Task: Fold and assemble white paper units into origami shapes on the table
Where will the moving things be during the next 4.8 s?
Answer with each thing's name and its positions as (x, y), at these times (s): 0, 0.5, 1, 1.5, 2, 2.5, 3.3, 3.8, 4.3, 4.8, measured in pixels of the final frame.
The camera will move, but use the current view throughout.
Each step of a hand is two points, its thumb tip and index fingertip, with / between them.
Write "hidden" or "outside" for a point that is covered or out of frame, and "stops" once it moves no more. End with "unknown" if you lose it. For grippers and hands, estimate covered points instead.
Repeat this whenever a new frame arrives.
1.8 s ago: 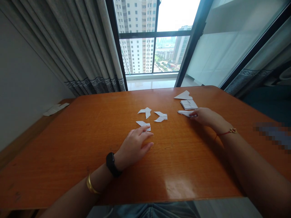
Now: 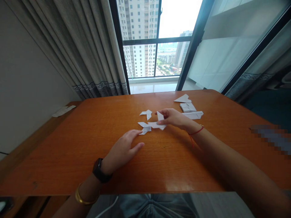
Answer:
V-shaped white paper unit: (159, 124) (145, 122) (145, 129) (136, 119) (134, 119) (148, 128) (152, 130) (152, 130) (152, 131) (151, 132)
V-shaped white paper unit: (145, 128) (145, 128) (146, 135) (136, 120) (134, 120) (148, 128) (152, 130) stops
V-shaped white paper unit: (147, 114) (147, 114) (147, 114) (147, 114) (154, 119) (151, 131) (152, 130) (152, 130) (152, 131) (152, 132)
left hand: (143, 143)/(144, 133) (143, 148)/(144, 142) (148, 141)/(147, 147) (137, 120)/(138, 120) (136, 119)/(136, 123) (151, 131)/(150, 131) (154, 134)/(153, 135) (152, 132)/(151, 129) (154, 135)/(152, 125) (153, 134)/(151, 134)
right hand: (156, 125)/(155, 120) (143, 125)/(143, 121) (146, 135)/(150, 129) (143, 111)/(146, 116) (152, 120)/(154, 117) (152, 133)/(154, 135) (155, 130)/(158, 132) (155, 132)/(156, 134) (154, 133)/(154, 134) (153, 134)/(152, 134)

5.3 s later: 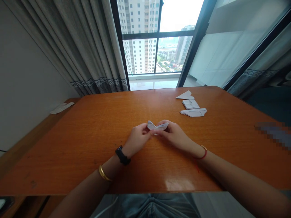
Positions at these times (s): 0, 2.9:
V-shaped white paper unit: (157, 127) (197, 123)
V-shaped white paper unit: (157, 127) (197, 123)
V-shaped white paper unit: (157, 127) (197, 122)
right hand: (155, 131)/(156, 130) (197, 129)/(196, 121)

